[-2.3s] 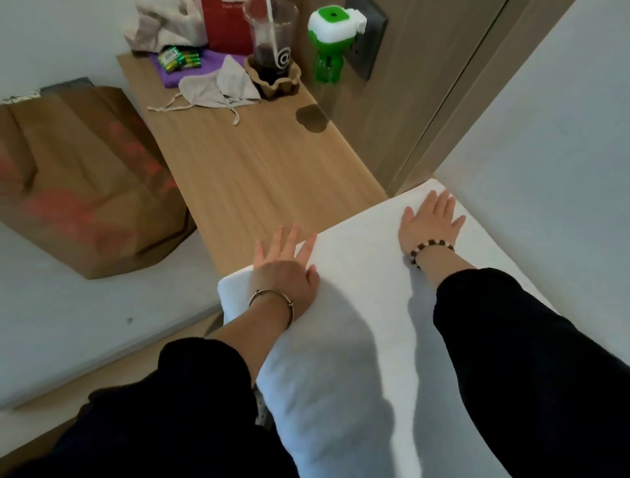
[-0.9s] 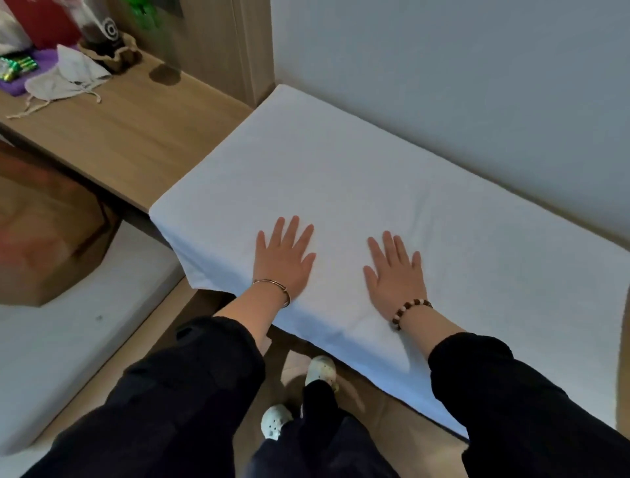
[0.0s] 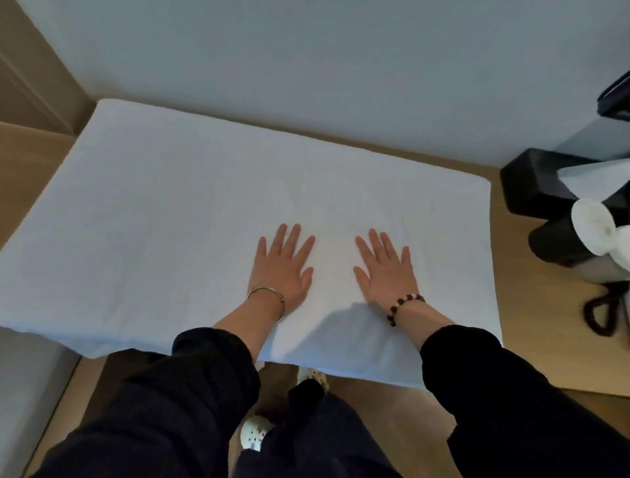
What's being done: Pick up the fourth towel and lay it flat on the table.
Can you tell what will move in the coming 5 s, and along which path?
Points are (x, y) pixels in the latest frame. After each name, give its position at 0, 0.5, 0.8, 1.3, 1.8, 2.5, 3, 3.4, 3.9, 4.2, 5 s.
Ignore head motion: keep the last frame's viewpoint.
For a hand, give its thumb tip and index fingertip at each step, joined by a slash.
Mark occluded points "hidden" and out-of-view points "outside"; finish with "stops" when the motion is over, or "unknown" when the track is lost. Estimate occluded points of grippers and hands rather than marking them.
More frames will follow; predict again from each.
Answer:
white towel: (266, 241) (266, 241) (266, 241) (266, 241) (292, 244) (287, 166) (267, 156) (252, 53) (251, 244) (262, 253) (244, 238)
left hand: (309, 263)/(310, 231) (309, 263)/(309, 229) (309, 262)/(310, 229) (281, 183)/(283, 159) (252, 142)/(263, 133) outside outside outside (138, 110)/(132, 100) (146, 206)/(163, 202) (342, 255)/(333, 233)
right hand: (357, 263)/(360, 235) (415, 252)/(430, 228) (383, 254)/(394, 231) (330, 176)/(339, 153) (355, 166)/(355, 163) outside outside outside (371, 139)/(378, 121) (344, 247)/(339, 235) (402, 226)/(407, 221)

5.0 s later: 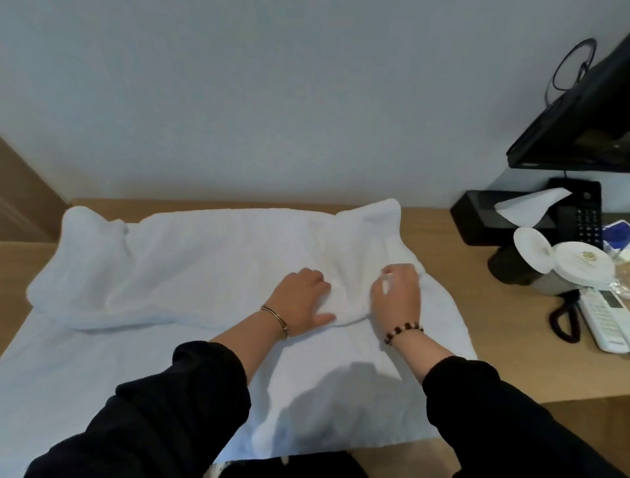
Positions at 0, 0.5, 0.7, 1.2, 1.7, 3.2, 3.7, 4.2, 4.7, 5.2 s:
white towel: (236, 315) (255, 320) (250, 316) (265, 311) (275, 304) (293, 287) (271, 311) (271, 311) (226, 307) (249, 310)
left hand: (332, 316)/(319, 294) (331, 295)/(333, 291) (328, 294)/(331, 289) (331, 293)/(328, 292) (352, 313)/(348, 316) (350, 309)/(370, 277) (324, 321)/(332, 295) (172, 332)/(173, 299) (34, 308)/(44, 293) (43, 310)/(39, 317)
right hand: (380, 278)/(383, 272) (398, 295)/(385, 264) (402, 295)/(387, 276) (386, 221)/(376, 232) (431, 216)/(425, 219) (446, 257)/(451, 278) (423, 275)/(425, 252) (247, 279)/(252, 255) (154, 298)/(178, 267) (154, 305)/(180, 267)

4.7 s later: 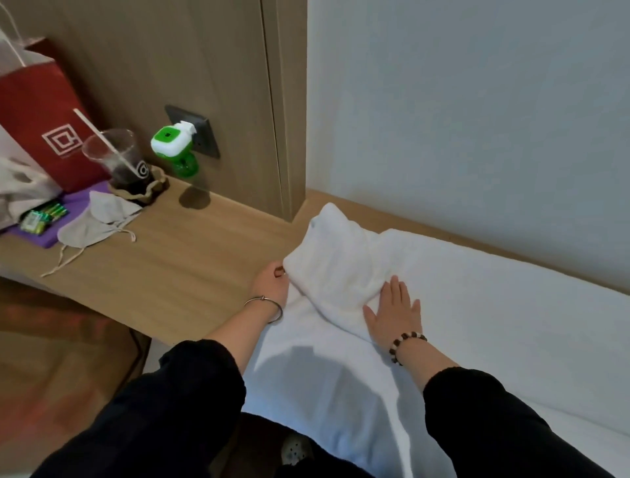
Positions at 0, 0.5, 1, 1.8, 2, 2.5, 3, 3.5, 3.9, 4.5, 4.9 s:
white towel: (472, 355) (469, 358) (462, 354) (459, 347) (466, 357) (466, 357) (467, 324) (483, 362) (466, 359) (439, 338) (457, 337)
left hand: (283, 277)/(286, 265) (285, 280)/(281, 284) (259, 284)/(255, 283) (260, 312)/(254, 305) (313, 326)/(316, 282) (343, 311)/(346, 279) (320, 285)/(331, 270) (290, 378)/(300, 367) (373, 374)/(388, 334) (428, 358)/(434, 317) (437, 344)/(435, 301)
right hand: (368, 303)/(387, 280) (364, 308)/(387, 280) (362, 309)/(383, 281) (364, 319)/(384, 287) (388, 355)/(404, 314) (427, 337)/(436, 302) (446, 306)/(441, 279) (467, 409)/(450, 391) (462, 401)/(446, 377) (566, 371)/(578, 344) outside

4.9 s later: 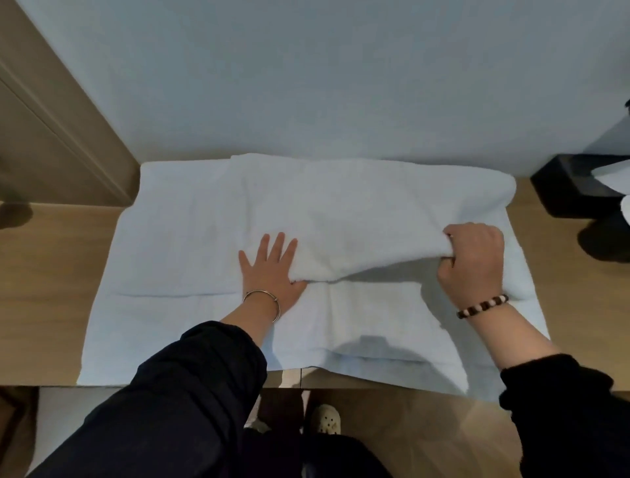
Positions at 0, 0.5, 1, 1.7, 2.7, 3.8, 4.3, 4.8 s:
white towel: (320, 261) (324, 267) (319, 258) (333, 265) (198, 301) (244, 292) (246, 291) (262, 292)
left hand: (305, 274)/(294, 235) (252, 312)/(264, 284) (354, 296)/(349, 261) (188, 352)/(188, 317) (119, 376)/(134, 335) (105, 377)/(99, 383) (97, 382)/(105, 380) (94, 376)/(96, 386)
right hand: (458, 252)/(448, 241) (436, 312)/(425, 291) (448, 276)/(442, 246) (257, 286)/(236, 248) (72, 256)/(67, 273) (122, 373)/(122, 363) (128, 398)/(113, 389) (195, 368)/(172, 365)

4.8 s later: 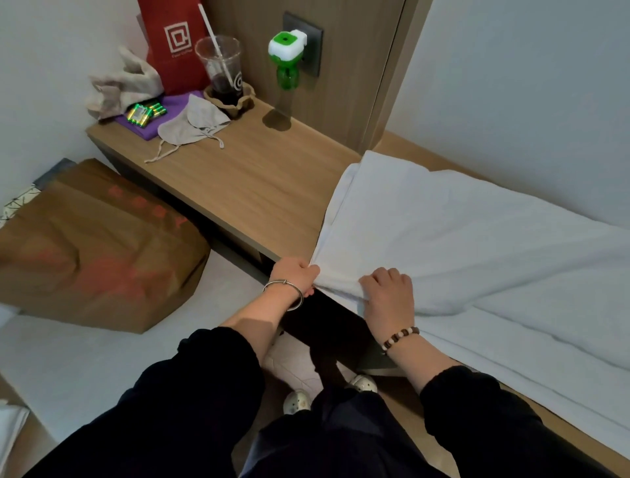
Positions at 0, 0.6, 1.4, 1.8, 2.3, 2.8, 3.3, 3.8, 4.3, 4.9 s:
white towel: (492, 281) (513, 297) (519, 292) (505, 281) (508, 288) (514, 279) (488, 274) (489, 268) (498, 273) (497, 269)
left hand: (311, 267)/(311, 275) (314, 267)/(306, 272) (393, 272)/(400, 246) (392, 271)/(395, 247) (408, 267)/(395, 243) (400, 268)/(384, 244) (547, 331)/(558, 302) (547, 331)/(554, 302) (567, 352)/(553, 324) (543, 373)/(553, 377)
right hand: (381, 305)/(369, 293) (436, 319)/(426, 323) (428, 314)/(419, 305) (522, 336)/(523, 314) (527, 395)/(518, 375) (535, 365)/(520, 343) outside outside outside outside

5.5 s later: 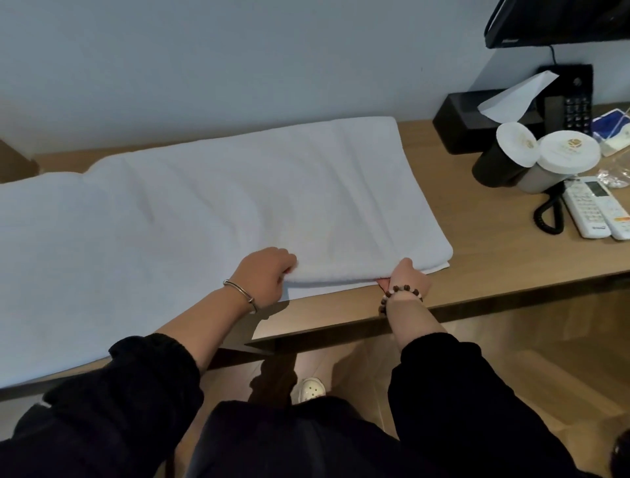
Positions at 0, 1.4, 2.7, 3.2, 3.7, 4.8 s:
white towel: (197, 232) (194, 239) (221, 232) (220, 234) (220, 234) (209, 231)
left hand: (270, 275)/(280, 275) (273, 289)/(281, 287) (161, 336)/(175, 305) (198, 321)/(219, 273) (232, 307)/(234, 270) (3, 367)/(6, 385)
right hand: (402, 265)/(393, 268) (409, 259)/(427, 226) (352, 251)/(366, 227) (323, 247)/(333, 216) (281, 239)/(284, 207) (231, 254)/(239, 223)

